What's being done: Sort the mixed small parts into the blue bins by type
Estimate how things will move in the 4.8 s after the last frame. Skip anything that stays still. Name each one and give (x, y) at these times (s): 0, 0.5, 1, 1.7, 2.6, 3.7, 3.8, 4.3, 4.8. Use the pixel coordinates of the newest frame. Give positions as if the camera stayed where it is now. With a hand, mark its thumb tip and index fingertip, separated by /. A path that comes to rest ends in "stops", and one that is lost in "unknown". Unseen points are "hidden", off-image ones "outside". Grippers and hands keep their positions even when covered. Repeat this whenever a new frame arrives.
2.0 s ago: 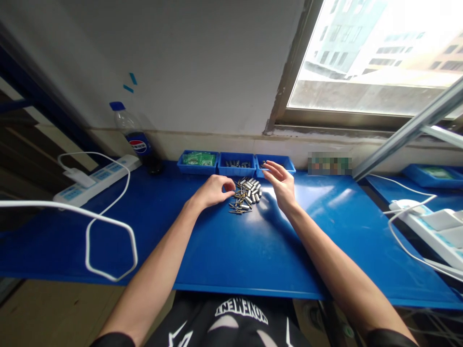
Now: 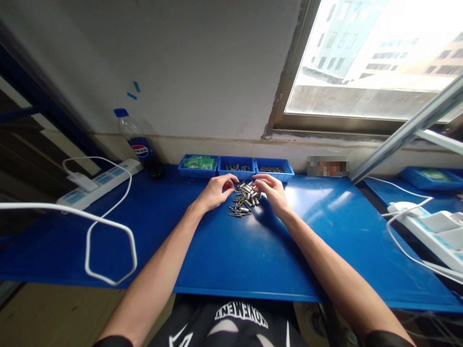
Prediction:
small dark metal pin: hidden hidden hidden (242, 182) (265, 173) hidden hidden hidden hidden
left hand: (234, 190)/(239, 184) (242, 186)/(242, 181) (235, 193)/(235, 194) (239, 186)/(240, 178) (235, 198)/(236, 198) (241, 190)/(239, 190) (241, 190)/(239, 189) (234, 199)/(234, 199) (238, 191)/(238, 191)
right hand: (256, 181)/(254, 177) (248, 186)/(246, 183) (258, 178)/(258, 169) (252, 182)/(250, 178) (269, 174)/(268, 167) (249, 186)/(247, 185) (248, 188)/(246, 187) (265, 176)/(265, 169) (262, 179)/(259, 175)

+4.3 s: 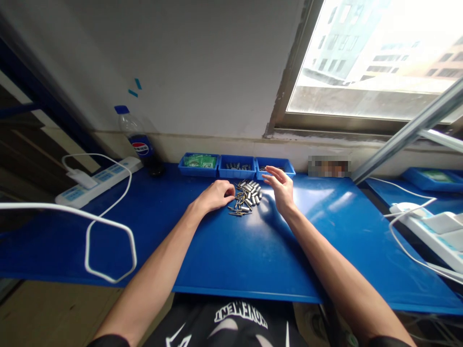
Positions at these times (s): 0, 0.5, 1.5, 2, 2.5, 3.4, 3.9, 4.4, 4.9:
left hand: (234, 197)/(234, 198) (239, 189)/(238, 190) (235, 197)/(237, 195) (231, 194)/(236, 195) (242, 188)/(241, 180) (238, 198)/(238, 200) (243, 190)/(241, 189) (243, 190)/(241, 189) (244, 198)/(240, 194)
right hand: (266, 175)/(266, 168) (262, 178)/(260, 174) (264, 175)/(268, 164) (262, 177)/(262, 170) (249, 185)/(246, 182) (262, 177)/(261, 172) (259, 181)/(256, 179) (249, 189)/(247, 185) (257, 181)/(255, 177)

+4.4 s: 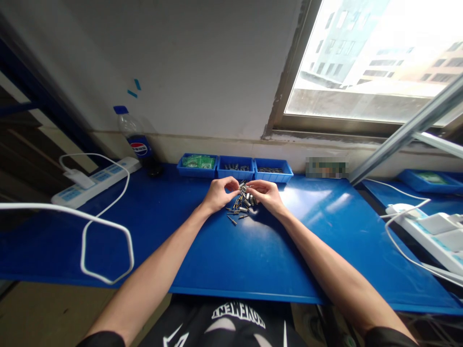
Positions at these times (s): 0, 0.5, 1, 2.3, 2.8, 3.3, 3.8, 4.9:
small metal connector: hidden hidden hidden (241, 198) (244, 189) (245, 185) hidden hidden
left hand: (242, 191)/(239, 190) (242, 199)/(239, 194) (237, 212)/(236, 207) (239, 202)/(242, 200) (245, 196)/(246, 196) (242, 193)/(242, 193) (244, 205)/(245, 203) (244, 203)/(247, 203)
right hand: (247, 189)/(245, 186) (255, 181)/(254, 178) (248, 206)/(249, 200) (248, 207)/(243, 206) (246, 192)/(246, 186) (251, 185)/(250, 184) (264, 176)/(264, 169) (252, 178)/(253, 167)

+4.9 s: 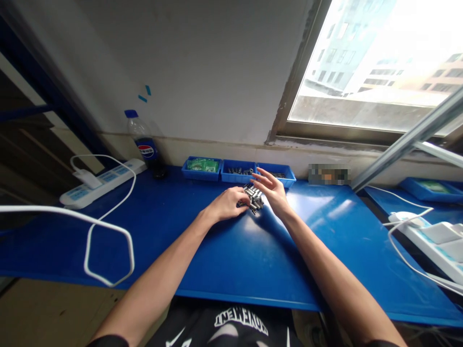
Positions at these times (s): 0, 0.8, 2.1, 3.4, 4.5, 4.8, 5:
left hand: (247, 208)/(250, 207) (255, 212)/(255, 213) (251, 191)/(248, 191) (244, 195)/(242, 192) (235, 204)/(239, 201) (243, 196)/(244, 192) (248, 193)/(243, 187)
right hand: (256, 183)/(256, 172) (261, 186)/(259, 179) (255, 189)/(253, 190) (255, 193)/(252, 189) (262, 186)/(263, 177) (259, 188)/(258, 182) (254, 190)/(251, 188)

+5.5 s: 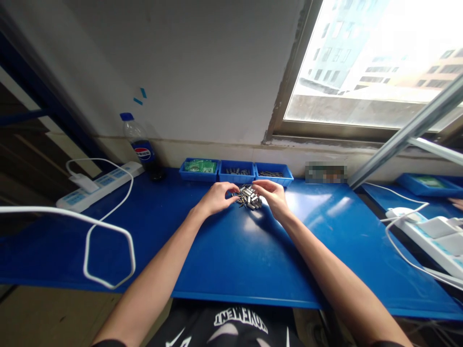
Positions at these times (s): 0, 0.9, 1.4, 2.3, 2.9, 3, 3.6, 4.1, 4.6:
left hand: (240, 198)/(241, 194) (240, 183)/(238, 185) (244, 191)/(242, 190) (239, 197)/(238, 198) (242, 199)/(240, 194) (239, 201)/(239, 196) (237, 189)/(235, 186) (242, 189)/(238, 185) (232, 196)/(236, 197)
right hand: (254, 187)/(253, 183) (256, 186)/(255, 182) (251, 189)/(249, 187) (258, 186)/(256, 181) (250, 190)/(248, 190) (256, 185)/(254, 184) (259, 184)/(256, 182) (249, 191)/(247, 187) (263, 182)/(264, 172)

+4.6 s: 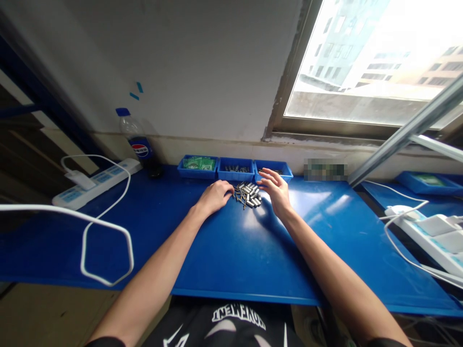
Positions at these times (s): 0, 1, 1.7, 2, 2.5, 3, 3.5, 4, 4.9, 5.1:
small dark metal pin: hidden hidden hidden (225, 187) (242, 184) (263, 171) hidden hidden hidden hidden
small metal connector: hidden hidden hidden hidden hidden hidden (234, 188) (243, 185) hidden hidden
left hand: (231, 194)/(235, 195) (243, 193)/(240, 191) (229, 197)/(234, 197) (221, 193)/(230, 188) (238, 188)/(244, 178) (236, 192)/(238, 191) (236, 191)/(236, 193) (241, 188)/(235, 185) (237, 189)/(239, 187) (235, 191)/(238, 190)
right hand: (262, 179)/(263, 170) (247, 189)/(245, 188) (261, 181)/(261, 174) (261, 181)/(260, 176) (248, 189)/(246, 181) (267, 177)/(265, 170) (260, 182)/(257, 179) (251, 188)/(247, 183) (252, 186)/(250, 183) (256, 182)/(258, 173)

